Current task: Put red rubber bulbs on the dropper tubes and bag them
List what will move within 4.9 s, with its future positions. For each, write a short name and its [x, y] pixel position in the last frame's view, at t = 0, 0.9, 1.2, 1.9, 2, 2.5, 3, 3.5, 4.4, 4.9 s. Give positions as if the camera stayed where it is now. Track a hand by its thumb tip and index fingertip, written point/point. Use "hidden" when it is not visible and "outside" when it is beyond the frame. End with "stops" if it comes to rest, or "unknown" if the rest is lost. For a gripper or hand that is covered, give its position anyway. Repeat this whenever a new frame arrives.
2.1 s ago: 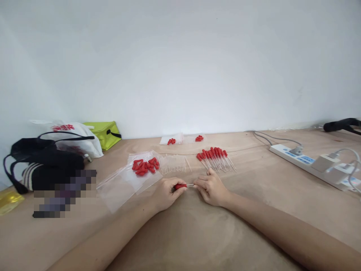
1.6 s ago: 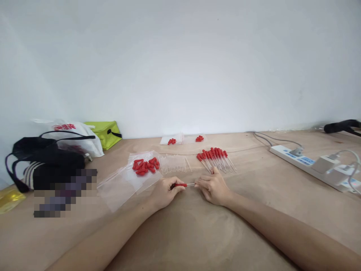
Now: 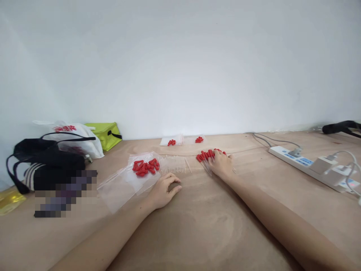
red rubber bulb: hidden hidden hidden [176, 180] [177, 178] [178, 182] [177, 184] [177, 187] [196, 152] hidden
clear dropper tube: [188, 165] [193, 160] [206, 171] [192, 178] [190, 178] [187, 181] [187, 183] [189, 184] [203, 159] hidden
left hand: [179, 187]/[181, 185] [155, 170]/[157, 171] [155, 172]/[156, 173] [177, 181]/[179, 174] [177, 181]/[181, 177] [179, 183]/[183, 184] [181, 185]/[184, 185] [180, 187]/[182, 189] [177, 185]/[179, 175] [178, 187]/[181, 187]
right hand: [210, 158]/[212, 157] [196, 168]/[193, 163] [208, 174]/[205, 173] [198, 180]/[194, 182] [196, 181]/[192, 182] [192, 182]/[188, 184] [193, 183]/[190, 185] [195, 183]/[192, 187] [208, 164]/[206, 164] [215, 160]/[216, 161]

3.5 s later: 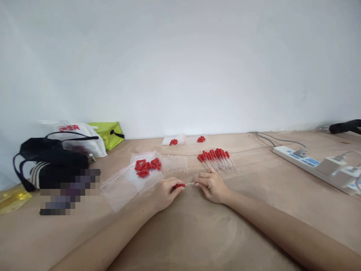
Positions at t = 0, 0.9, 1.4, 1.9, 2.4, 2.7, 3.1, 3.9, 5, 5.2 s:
red rubber bulb: [179, 186] [198, 151] hidden hidden hidden hidden hidden hidden hidden hidden
clear dropper tube: [191, 184] [206, 159] hidden hidden hidden hidden hidden hidden hidden hidden
red rubber bulb: hidden hidden hidden hidden hidden [149, 164] [182, 184] [183, 180] [181, 186] [181, 189]
clear dropper tube: hidden hidden hidden hidden hidden [192, 158] [204, 173] [194, 180] [194, 184] [194, 187]
left hand: [182, 187]/[185, 188] [179, 184]/[181, 174] [180, 187]/[183, 186] [161, 170]/[160, 171] [151, 167]/[153, 168] [149, 166]/[151, 163] [176, 182]/[182, 181] [184, 182]/[185, 182] [185, 187]/[186, 188] [185, 190]/[187, 192]
right hand: [197, 183]/[195, 187] [210, 164]/[209, 164] [217, 159]/[218, 160] [187, 163]/[189, 161] [187, 163]/[189, 164] [192, 160]/[191, 159] [210, 176]/[203, 174] [200, 183]/[196, 183] [202, 184]/[199, 186] [201, 186]/[199, 190]

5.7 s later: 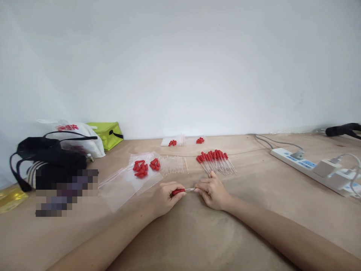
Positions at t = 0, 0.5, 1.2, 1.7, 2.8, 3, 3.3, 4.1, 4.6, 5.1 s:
red rubber bulb: hidden hidden hidden hidden [141, 168] [147, 166] [179, 178] [182, 180] [182, 187] [179, 186]
clear dropper tube: hidden hidden hidden [185, 161] [206, 170] [207, 169] [200, 173] [190, 180] [192, 186] [192, 184]
left hand: [184, 192]/[185, 194] [182, 187]/[183, 185] [177, 187]/[179, 185] [176, 188]/[180, 185] [144, 172]/[143, 173] [151, 166]/[151, 167] [178, 182]/[179, 181] [182, 181]/[186, 182] [185, 189]/[187, 192] [183, 188]/[183, 188]
right hand: [197, 189]/[197, 194] [195, 188]/[196, 192] [216, 162]/[216, 158] [186, 163]/[188, 162] [212, 174]/[207, 171] [210, 174]/[205, 171] [206, 177]/[199, 175] [195, 184]/[191, 184] [196, 186]/[194, 188] [199, 186]/[197, 189]

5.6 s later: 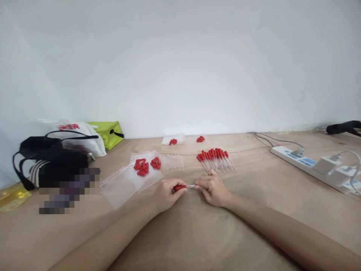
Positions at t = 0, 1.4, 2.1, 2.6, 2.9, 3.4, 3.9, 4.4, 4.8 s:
red rubber bulb: hidden hidden [145, 166] [179, 178] [182, 181] [181, 184] [178, 188] [179, 190] [181, 187]
clear dropper tube: hidden hidden [184, 161] [196, 177] [190, 178] [191, 183] [189, 186] stops
left hand: [184, 189]/[185, 188] [161, 169]/[161, 169] [149, 169]/[147, 171] [179, 181]/[182, 179] [184, 185]/[184, 183] [183, 185]/[185, 189] [184, 188]/[185, 191] stops
right hand: [197, 185]/[197, 191] [184, 162]/[186, 160] [187, 163]/[187, 163] [202, 181]/[195, 179] [198, 181]/[191, 179] [197, 183]/[189, 183] [197, 185]/[191, 188] [193, 188]/[190, 192] [192, 187]/[194, 190]

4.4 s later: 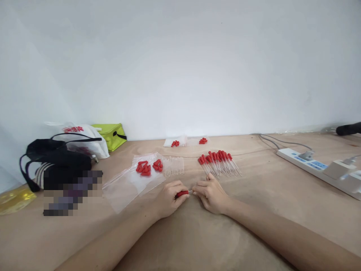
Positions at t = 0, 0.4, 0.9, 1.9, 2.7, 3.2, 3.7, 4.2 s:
red rubber bulb: [182, 193] [184, 190] [192, 171] hidden hidden hidden hidden hidden
clear dropper tube: [192, 192] [192, 190] [202, 174] hidden hidden hidden hidden hidden
red rubber bulb: hidden hidden hidden hidden hidden [185, 161] [176, 167] [180, 181]
clear dropper tube: hidden hidden hidden hidden hidden [200, 170] [199, 169] [191, 179]
stack of clear zip bags: [130, 184] [130, 184] [130, 184] [130, 184] [142, 177] stops
pile of red rubber bulbs: [149, 167] [149, 167] [149, 167] [149, 167] [167, 167] stops
left hand: [188, 195]/[189, 197] [186, 192]/[189, 195] [182, 194]/[186, 178] [169, 174]/[171, 171] [170, 167]/[170, 162] [187, 165]/[186, 163] [180, 169]/[179, 163] [182, 183]/[181, 179]
right hand: [196, 192]/[194, 196] [196, 191]/[197, 193] [206, 175]/[203, 176] [194, 164]/[194, 165] [194, 169]/[195, 171] [202, 174]/[202, 173] [206, 176]/[198, 170] [198, 181]/[194, 181]

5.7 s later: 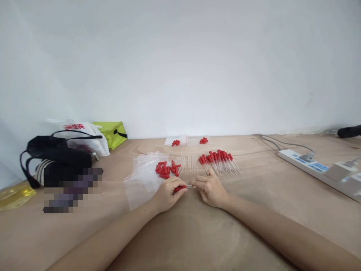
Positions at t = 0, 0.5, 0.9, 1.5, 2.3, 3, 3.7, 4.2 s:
red rubber bulb: [180, 188] [182, 182] [217, 150] hidden hidden hidden hidden hidden
clear dropper tube: [191, 186] [189, 182] [223, 160] hidden hidden hidden hidden hidden
red rubber bulb: hidden hidden hidden [171, 168] [180, 173] [183, 183] [183, 190] [183, 192]
clear dropper tube: hidden hidden hidden hidden [197, 154] [194, 182] [195, 188] [193, 190]
left hand: [186, 188]/[188, 190] [182, 182]/[186, 179] [175, 179]/[177, 174] [176, 167]/[175, 167] [181, 174]/[183, 172] [185, 184]/[189, 185] [188, 191]/[190, 195] [188, 193]/[189, 195]
right hand: [197, 186]/[193, 189] [194, 183]/[194, 185] [220, 156]/[220, 155] [201, 161]/[202, 164] [199, 159]/[202, 161] [201, 185]/[200, 187] [200, 188]/[198, 190] [198, 189]/[197, 194]

